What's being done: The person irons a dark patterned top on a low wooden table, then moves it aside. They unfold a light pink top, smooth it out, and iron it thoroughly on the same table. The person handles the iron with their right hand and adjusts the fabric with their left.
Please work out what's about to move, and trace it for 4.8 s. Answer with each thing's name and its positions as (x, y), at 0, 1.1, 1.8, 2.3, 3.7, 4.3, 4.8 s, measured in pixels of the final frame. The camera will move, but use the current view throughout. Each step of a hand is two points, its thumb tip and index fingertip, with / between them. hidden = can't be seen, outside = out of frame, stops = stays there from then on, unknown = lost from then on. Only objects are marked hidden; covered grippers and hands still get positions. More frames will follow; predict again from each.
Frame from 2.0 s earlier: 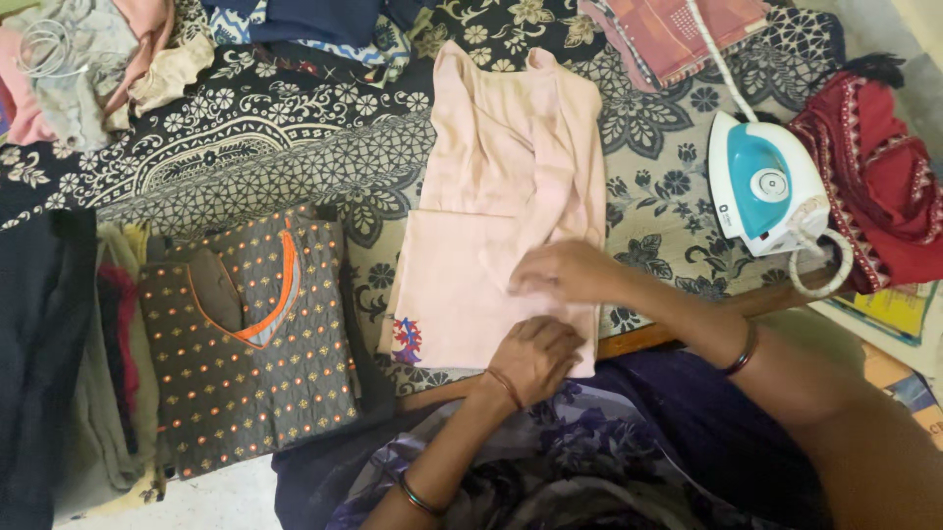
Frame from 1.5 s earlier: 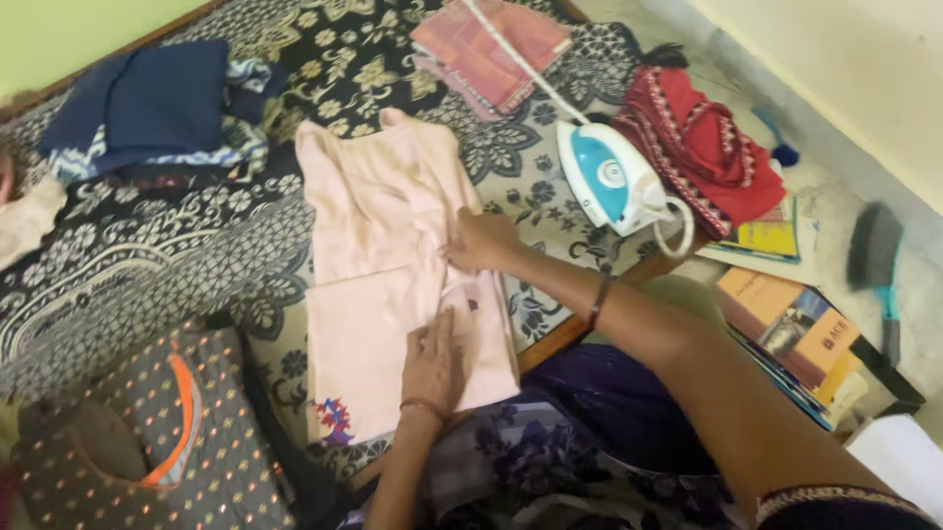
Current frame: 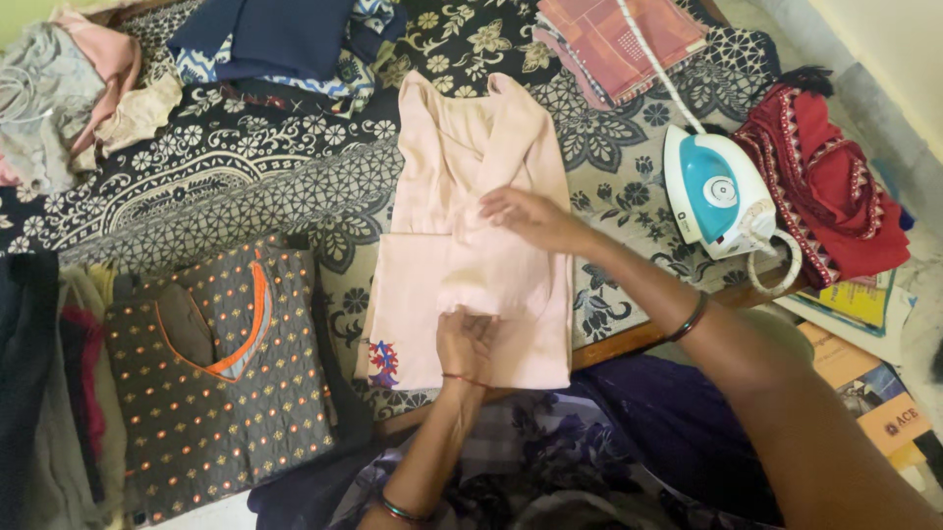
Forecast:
light pink embroidered top: (477, 243) (473, 232) (459, 233) (465, 239) (448, 240) stops
white and teal iron: (716, 191) (716, 191) (716, 191) (716, 191) (716, 191) (695, 189) (588, 251)
left hand: (460, 306)/(462, 309) (445, 279)/(423, 252) (450, 242)/(453, 233) (444, 286)/(441, 279) (530, 395)/(524, 334) (531, 389)/(539, 337) (518, 396)/(518, 335)
right hand: (495, 221)/(482, 206) (526, 199)/(525, 176) (505, 158)/(508, 154) (481, 269)/(473, 255) (646, 231)/(671, 162) (698, 199)/(729, 152) (634, 252)/(619, 207)

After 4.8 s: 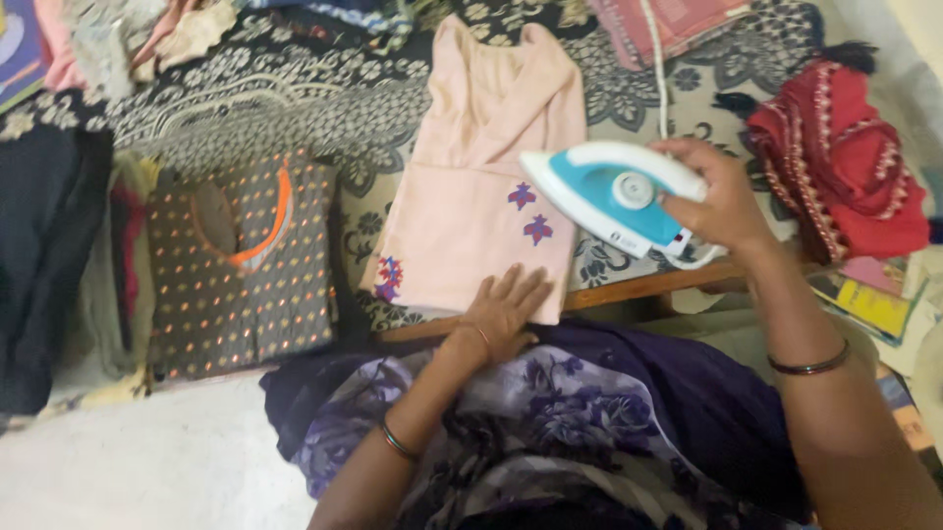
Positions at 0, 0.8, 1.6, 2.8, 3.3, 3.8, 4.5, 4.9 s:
white and teal iron: (619, 194) (474, 277) (463, 285) (444, 253) (441, 234) (469, 226) (490, 229) (504, 227)
left hand: (533, 336)/(541, 278) (396, 289)/(388, 270) (401, 286)/(377, 260) (428, 289)/(385, 272) (442, 295)/(386, 272) (442, 299)/(388, 272) (435, 291)/(392, 273) (509, 320)/(502, 284)
right hand: (664, 196)/(655, 151) (508, 268)/(479, 239) (486, 282)/(447, 255) (465, 254)/(431, 216) (464, 236)/(435, 197) (491, 233)/(459, 191) (494, 244)/(481, 187) (518, 256)/(496, 211)

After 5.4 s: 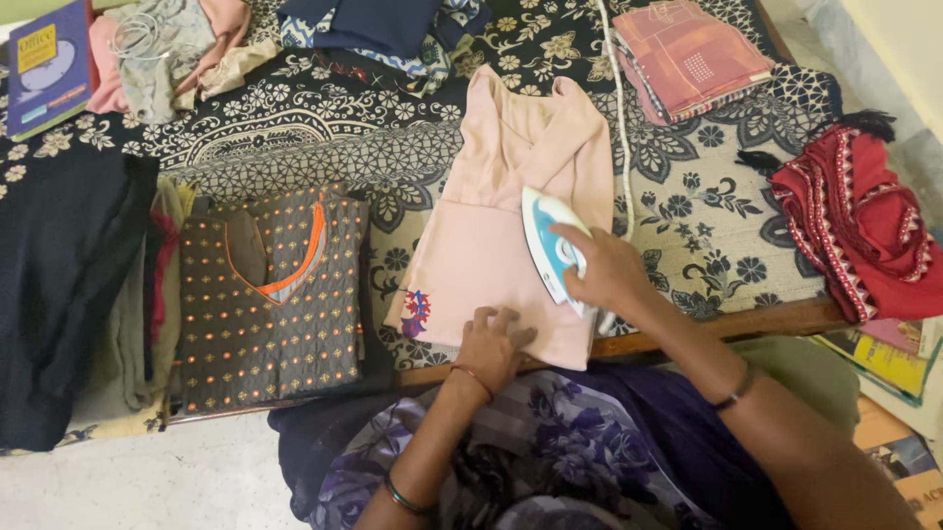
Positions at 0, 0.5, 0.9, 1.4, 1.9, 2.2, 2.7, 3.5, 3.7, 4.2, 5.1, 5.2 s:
white and teal iron: (561, 250) (579, 220) (582, 215) (582, 192) (564, 186) (554, 141) (522, 142) (508, 102) (528, 127) (542, 133) (600, 142) (595, 127)
left hand: (521, 357)/(534, 334) (518, 351)/(534, 336) (539, 306)/(529, 273) (554, 240)/(526, 198) (551, 230)/(525, 197) (548, 227)/(527, 201) (547, 226)/(523, 199) (542, 226)/(513, 201) stops
right hand: (573, 273)/(555, 228) (590, 237)/(578, 197) (594, 231)/(580, 193) (596, 209)/(585, 171) (587, 204)/(567, 171) (566, 157)/(550, 125) (545, 152)/(519, 127) (522, 113)/(506, 87) (542, 140)/(524, 113) (562, 145)/(544, 116) (611, 158)/(598, 129) (605, 138)/(592, 109)

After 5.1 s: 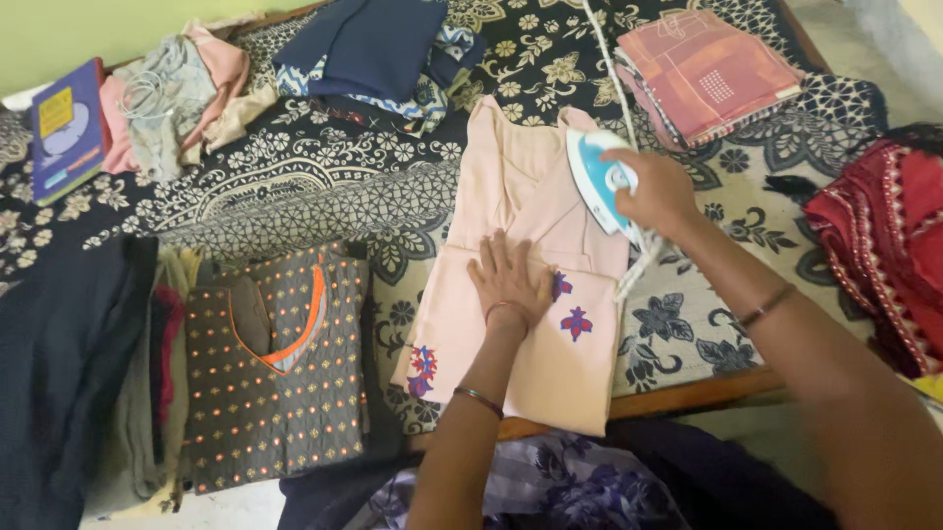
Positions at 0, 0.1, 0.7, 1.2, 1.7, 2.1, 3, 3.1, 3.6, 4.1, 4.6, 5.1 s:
light pink embroidered top: (528, 268) (528, 268) (528, 268) (528, 268) (528, 268) (528, 268) (495, 311) (500, 333) (542, 294) (529, 267) (531, 267) (497, 300)
white and teal iron: (609, 180) (603, 163) (741, 254) (783, 266) stops
left hand: (549, 270)/(523, 240) (549, 272)/(523, 240) (545, 278)/(522, 243) (403, 362)/(414, 334) (402, 379)/(408, 356) (398, 367)/(402, 351) (373, 455)/(377, 444) (368, 492)/(372, 471) (409, 277)/(404, 269) (464, 370)/(462, 324) (430, 334)/(436, 326) (456, 349)/(410, 333)
right hand: (623, 193)/(607, 161) (616, 171)/(599, 140) (755, 266)/(739, 225) (710, 323)/(745, 262) (586, 440)/(556, 407) (583, 424)/(558, 406) (621, 427)/(602, 409) (637, 448)/(619, 430) (655, 230)/(655, 220) (619, 352)/(616, 284) (611, 343)/(606, 328) (588, 299)/(596, 257)

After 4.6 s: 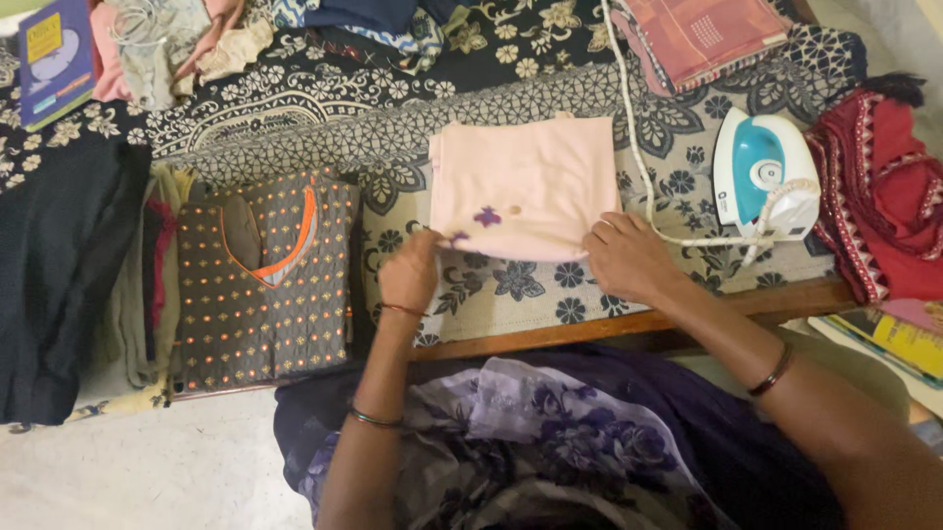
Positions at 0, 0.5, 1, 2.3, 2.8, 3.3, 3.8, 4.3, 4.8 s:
light pink embroidered top: (525, 187) (492, 221) (503, 231) (494, 235) stops
white and teal iron: (765, 175) (765, 175) (765, 175) (532, 309) (493, 317) (478, 299) (452, 303) (468, 307) (450, 293)
left hand: (428, 249)/(435, 241) (451, 268)/(409, 253) (439, 262)/(415, 228) (489, 324)/(462, 299) (489, 341)/(487, 332) (499, 353)/(474, 338) (675, 426)/(701, 422) (463, 316)/(455, 308) (462, 301)/(436, 258)
right hand: (594, 257)/(590, 244) (575, 218)/(584, 180) (583, 230)/(592, 206) (559, 315)/(555, 256) (516, 316)/(505, 264) (507, 301)/(484, 254) (490, 306)/(457, 264) (498, 308)/(474, 266) (471, 300)/(442, 257)

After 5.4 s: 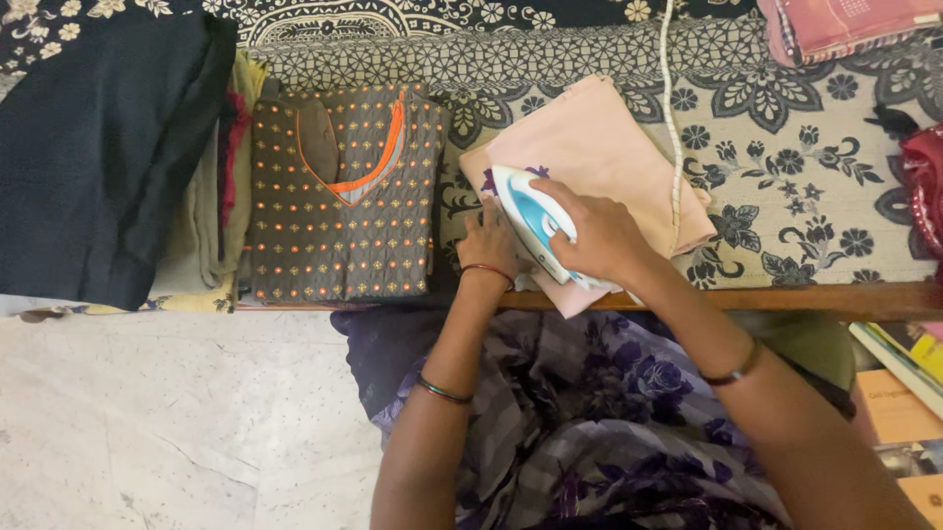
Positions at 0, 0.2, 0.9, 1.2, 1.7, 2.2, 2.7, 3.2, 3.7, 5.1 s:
light pink embroidered top: (586, 185) (586, 185) (586, 185) (586, 185) (586, 185) (586, 185) (586, 185) (586, 185) (586, 185) (743, 19)
white and teal iron: (542, 224) (540, 212) (581, 197) (593, 214) (631, 201) (643, 177) (670, 167) (718, 187) (796, 186) (898, 167)
left hand: (536, 276)/(495, 207) (534, 277)/(495, 212) (539, 264)/(495, 192) (579, 266)/(533, 186) (578, 290)/(536, 199) (581, 296)/(541, 204) (582, 295)/(542, 206) (582, 297)/(544, 208) (573, 281)/(550, 215) outside
right hand: (557, 234)/(536, 182) (555, 226)/(539, 175) (594, 202)/(586, 150) (607, 215)/(598, 163) (637, 206)/(629, 155) (651, 180)/(647, 127) (686, 174)/(682, 119) (739, 193)/(738, 138) (792, 187)/(797, 134) (784, 84)/(800, 66)

